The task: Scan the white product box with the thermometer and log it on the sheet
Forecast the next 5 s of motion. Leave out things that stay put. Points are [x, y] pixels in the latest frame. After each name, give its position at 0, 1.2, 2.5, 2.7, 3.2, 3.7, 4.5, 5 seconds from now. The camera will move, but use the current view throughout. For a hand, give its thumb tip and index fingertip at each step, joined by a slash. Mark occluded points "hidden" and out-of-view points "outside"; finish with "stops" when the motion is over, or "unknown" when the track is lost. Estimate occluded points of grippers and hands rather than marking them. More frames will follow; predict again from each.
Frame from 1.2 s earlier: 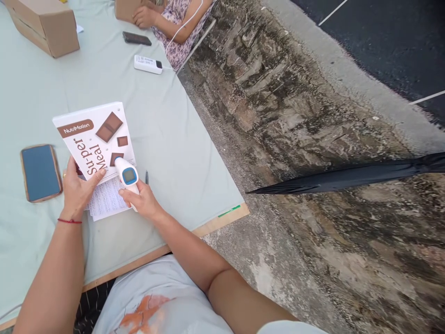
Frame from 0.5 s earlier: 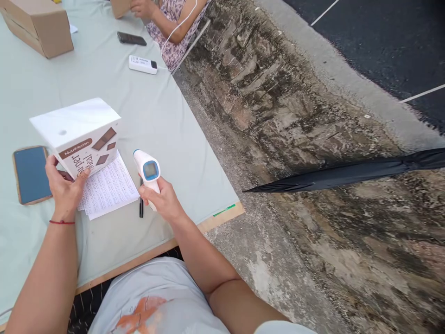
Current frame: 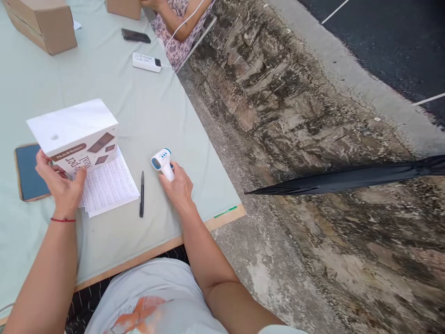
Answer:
black pen: [142, 194] [142, 201] [161, 190] stops
left hand: [88, 168]/[58, 148] [128, 199]/[127, 183] stops
right hand: [162, 175]/[168, 163] [151, 193]/[144, 196] [141, 195]/[141, 195] [141, 197]/[142, 198] stops

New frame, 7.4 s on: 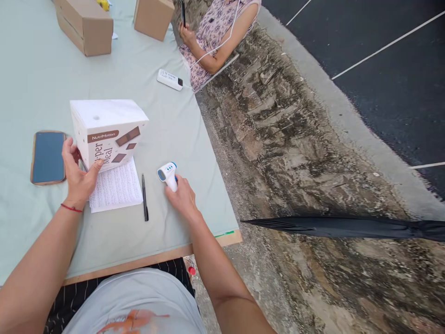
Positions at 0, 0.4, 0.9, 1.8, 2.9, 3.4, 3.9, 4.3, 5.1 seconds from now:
white Super Meal product box: [106, 137] [117, 147] [117, 146] hidden hidden [95, 132] stops
white and blue infrared thermometer: [169, 175] [145, 184] [135, 182] [135, 181] [169, 175] [168, 176] [172, 181] stops
black pen: [145, 198] [145, 198] [145, 198] [145, 198] [145, 198] [145, 198] [152, 193] [155, 185] [169, 203]
right hand: [166, 186]/[171, 178] [144, 194]/[141, 194] [130, 191]/[130, 192] [129, 191]/[131, 194] [164, 185]/[172, 175] [165, 185]/[170, 180] [152, 191]/[149, 181] [152, 195]/[153, 175] [151, 193]/[150, 189]

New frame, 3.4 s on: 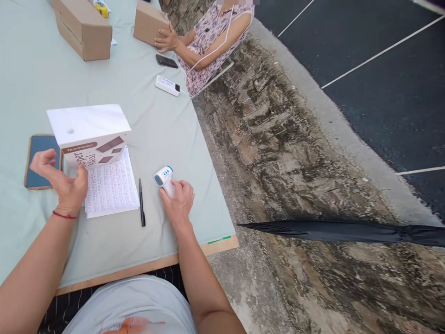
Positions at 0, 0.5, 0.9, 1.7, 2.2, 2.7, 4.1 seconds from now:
black pen: [141, 202] [149, 197] [153, 188] [166, 207] [165, 208] [161, 209] [161, 209]
left hand: [84, 167]/[61, 152] [126, 201]/[125, 183] [126, 205]/[127, 185] [127, 208]/[128, 187] [128, 207]/[128, 198] [128, 207]/[134, 203] [129, 207]/[134, 202]
right hand: [162, 189]/[167, 184] [150, 195]/[146, 184] [150, 199]/[151, 179] [148, 198]/[147, 193] [141, 205]/[142, 205] [139, 207]/[142, 209] [139, 207]/[143, 209]

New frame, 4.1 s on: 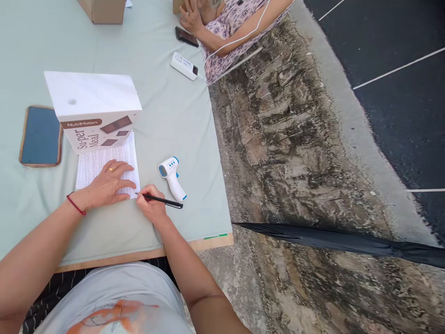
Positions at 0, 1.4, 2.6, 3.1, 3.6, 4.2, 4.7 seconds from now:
white Super Meal product box: [95, 110] [95, 110] [95, 110] [99, 115] [104, 120] [110, 126] [110, 125]
white and blue infrared thermometer: [172, 177] [172, 177] [172, 177] [168, 171] [140, 170] [131, 164] [131, 165]
black pen: [160, 199] [162, 199] [148, 198] [141, 218] stops
left hand: [128, 194]/[133, 189] [128, 193]/[133, 190] [95, 155]/[76, 143] [100, 151]/[67, 120] unknown
right hand: [139, 195]/[142, 197] [141, 195]/[144, 196] [147, 188]/[140, 177] [165, 181]/[170, 169] [137, 180]/[136, 183] [127, 173]/[126, 179] [127, 173]/[125, 178]

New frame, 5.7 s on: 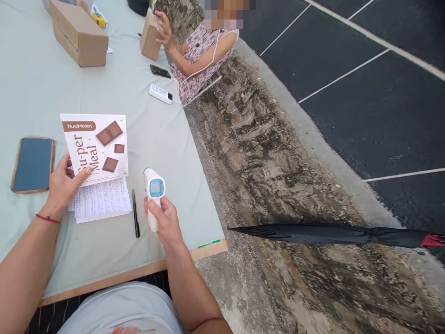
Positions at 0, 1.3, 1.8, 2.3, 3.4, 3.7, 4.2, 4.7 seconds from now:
black pen: [136, 213] [139, 212] [151, 212] [157, 214] stops
left hand: [92, 167]/[82, 156] [116, 196]/[116, 192] [120, 208]/[122, 195] [121, 210]/[123, 199] [122, 209]/[126, 201] stops
right hand: [147, 201]/[144, 203] [138, 207]/[133, 196] [140, 205]/[136, 202] [134, 210]/[135, 210] stops

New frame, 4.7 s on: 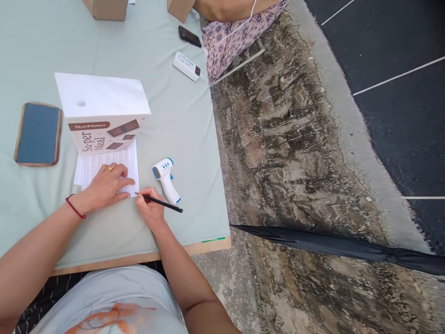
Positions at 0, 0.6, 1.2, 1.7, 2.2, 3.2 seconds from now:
white Super Meal product box: [104, 112] [104, 112] [104, 112] [104, 112] [108, 119] [120, 127]
white and blue infrared thermometer: [165, 178] [165, 178] [165, 178] [165, 178] [165, 178] [136, 167]
black pen: [160, 202] [163, 202] [167, 204] [138, 197] [137, 214] [137, 214]
left hand: [128, 192]/[131, 185] [127, 192]/[131, 184] [127, 191]/[131, 184] [88, 152]/[58, 133] [101, 149]/[69, 117] [106, 148]/[94, 130]
right hand: [140, 196]/[140, 197] [142, 196]/[142, 197] [147, 191]/[145, 192] [148, 188]/[144, 172] [150, 189]/[144, 178] [133, 175]/[131, 183]

